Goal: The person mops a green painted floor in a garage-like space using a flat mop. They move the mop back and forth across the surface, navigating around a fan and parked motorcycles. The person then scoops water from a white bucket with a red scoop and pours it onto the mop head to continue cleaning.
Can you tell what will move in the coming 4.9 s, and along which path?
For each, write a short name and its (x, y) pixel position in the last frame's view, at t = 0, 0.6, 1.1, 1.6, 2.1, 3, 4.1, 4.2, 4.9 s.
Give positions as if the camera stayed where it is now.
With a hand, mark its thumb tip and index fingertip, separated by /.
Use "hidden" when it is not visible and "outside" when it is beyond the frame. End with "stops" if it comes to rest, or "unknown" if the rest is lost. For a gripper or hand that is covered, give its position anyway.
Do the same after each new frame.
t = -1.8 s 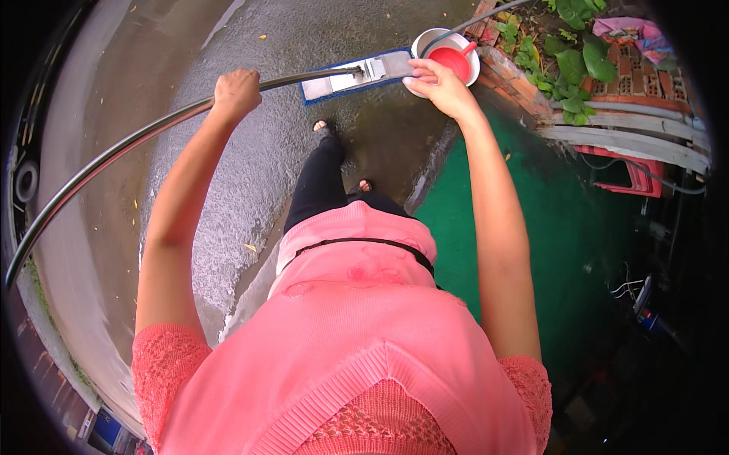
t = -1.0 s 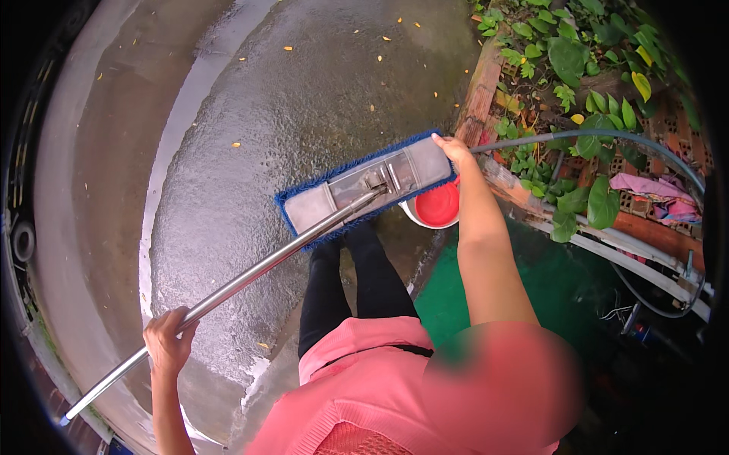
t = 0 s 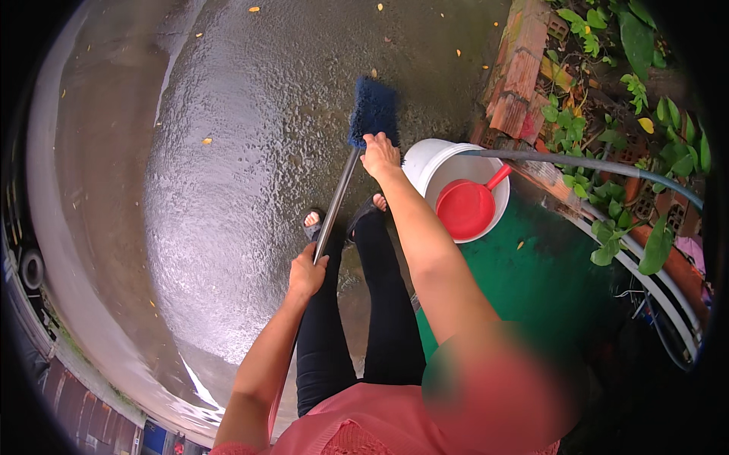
blue flat mop with steel handle: (372, 116) (365, 127) (379, 128) (384, 131) (367, 132) (353, 128) (382, 124) stops
red plastic water scoop: (466, 208) (460, 210) (452, 187) (457, 200) (415, 180) (406, 146) (475, 200) (472, 199) (463, 195)
left hand: (327, 259)/(315, 248) (322, 226)/(312, 228) (342, 238)/(338, 237) (332, 291)/(327, 274) (328, 281)/(329, 266) (325, 278)/(325, 263) (317, 278)/(316, 262) (317, 278)/(316, 262) (324, 280)/(324, 265)
right hand: (369, 150)/(370, 140) (482, 190)/(485, 189) (470, 196)/(473, 197) (468, 231)/(462, 229) (441, 203)/(452, 194) (419, 169)/(446, 151) (456, 233)/(481, 219) (453, 230)/(478, 216) (466, 234)/(474, 223)

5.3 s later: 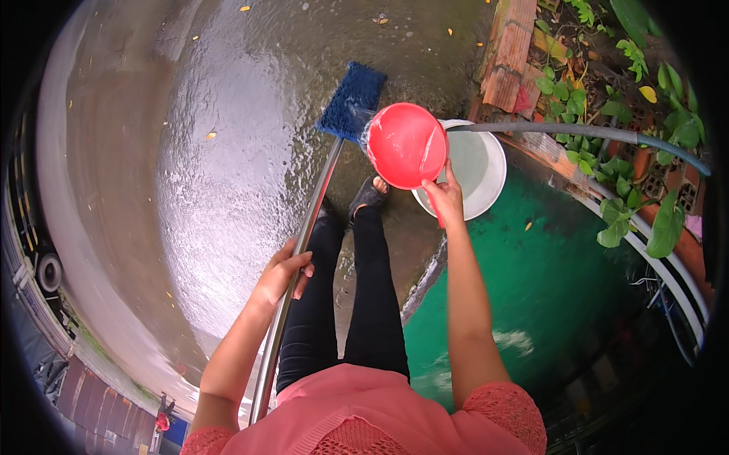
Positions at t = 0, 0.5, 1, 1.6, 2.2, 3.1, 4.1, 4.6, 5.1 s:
blue flat mop with steel handle: (351, 104) (342, 104) (332, 80) (330, 89) (327, 88) (326, 125) (343, 108) (352, 109) (367, 114)
red plastic water scoop: (407, 146) (400, 114) (350, 132) (342, 145) (366, 121) (361, 104) (378, 71) (480, 178) (453, 172)
left hand: (309, 254)/(310, 240) (308, 257)/(309, 241) (304, 265)/(304, 245) (298, 281)/(296, 256) (292, 277)/(295, 256) (290, 275)/(293, 253) (303, 274)/(304, 251) (292, 269)/(297, 243) (294, 267)/(299, 240)
right hand: (425, 183)/(448, 161) (404, 148)/(431, 121) (380, 175)/(389, 156) (368, 170)/(381, 160) (383, 149)/(394, 146) (384, 135)/(394, 130) (389, 97)/(398, 97) (455, 209)/(468, 212) (444, 199)/(441, 211)

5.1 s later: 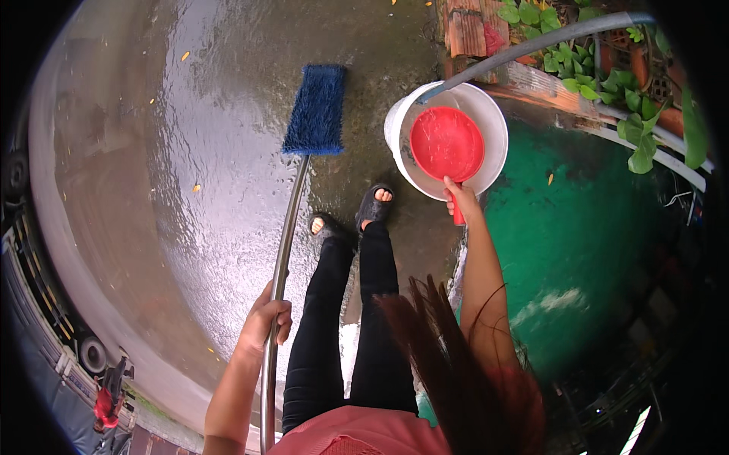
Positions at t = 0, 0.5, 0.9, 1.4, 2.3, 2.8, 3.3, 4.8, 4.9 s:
blue flat mop with steel handle: (316, 111) (303, 104) (287, 96) (285, 93) (308, 94) (320, 92) (306, 94) (287, 109) (283, 115)
red plastic water scoop: (447, 144) (410, 128) (371, 119) (373, 87) (470, 141) (441, 140) (405, 122) (344, 67) (329, 80)
left hand: (286, 306)/(288, 274) (288, 299)/(292, 269) (293, 295)/(296, 266) (294, 293)/(297, 265) (291, 299)/(295, 265) (301, 301)/(304, 266) (310, 290)/(313, 263) (264, 311)/(271, 279) (263, 311)/(270, 280)
right hand: (446, 177)/(448, 192) (433, 175)/(442, 184) (400, 154)/(419, 161) (385, 122)/(405, 125) (460, 182)/(473, 182) (446, 179)/(454, 188) (431, 170)/(445, 172) (362, 93)/(369, 91) (356, 114)/(363, 106)

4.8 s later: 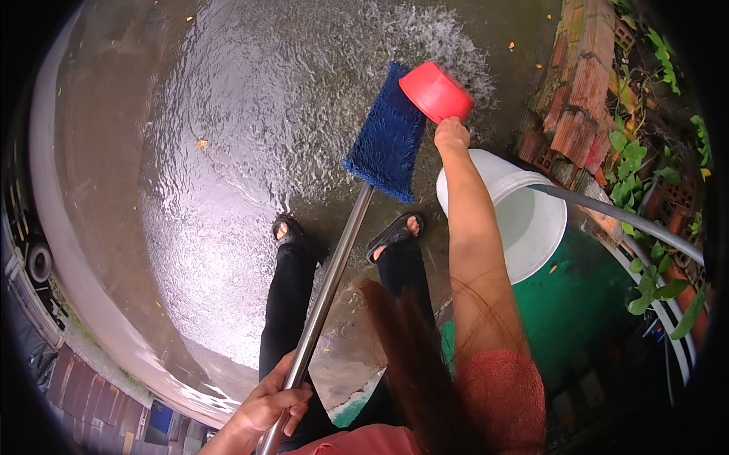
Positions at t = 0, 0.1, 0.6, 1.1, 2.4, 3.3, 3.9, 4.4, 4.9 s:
blue flat mop with steel handle: (387, 136) (380, 142) (378, 138) (378, 129) (372, 109) (445, 144) (604, 150) (486, 196) (430, 237)
red plastic water scoop: (436, 92) (418, 102) (403, 92) (423, 86) (393, 177) (522, 252) (498, 226) (507, 249) (517, 253)
left hand: (307, 398)/(308, 350) (304, 396)/(305, 349) (301, 390)/(303, 344) (292, 389)/(297, 342) (286, 393)/(293, 346) (309, 400)/(309, 347) (431, 401)/(420, 336) (366, 400)/(355, 348) outside/(292, 410)
right hand: (442, 132)/(449, 132) (432, 156)/(443, 150) (425, 136)/(433, 137) (438, 132)/(445, 133) (421, 222)/(432, 218) (498, 285)/(510, 285) (487, 254)/(480, 265) (494, 284)/(484, 292) (499, 289)/(483, 296)

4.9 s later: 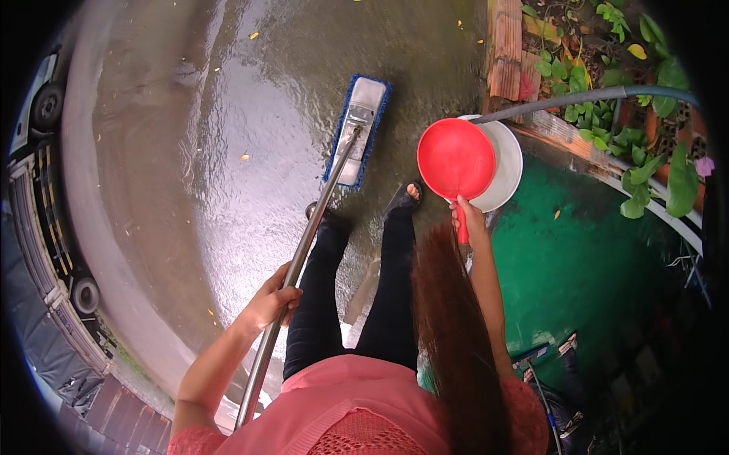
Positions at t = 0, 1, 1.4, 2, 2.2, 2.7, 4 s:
blue flat mop with steel handle: (358, 131) (364, 124) (366, 106) (378, 110) (383, 109) (394, 111) (383, 113)
red plastic water scoop: (456, 159) (469, 150) (469, 150) (469, 150) (470, 150) (464, 166) (433, 130)
left hand: (301, 292)/(302, 264) (237, 404)/(232, 363) (259, 350)/(261, 313) (319, 252)/(321, 232) (320, 251)/(322, 230) (327, 248)/(329, 230) (337, 231)/(335, 226)
right hand: (460, 196)/(454, 207) (430, 91)/(439, 98) (395, 96)/(397, 87) (416, 156)/(423, 144) (452, 175)/(464, 182) (460, 195)/(459, 197) (435, 181)/(447, 172)

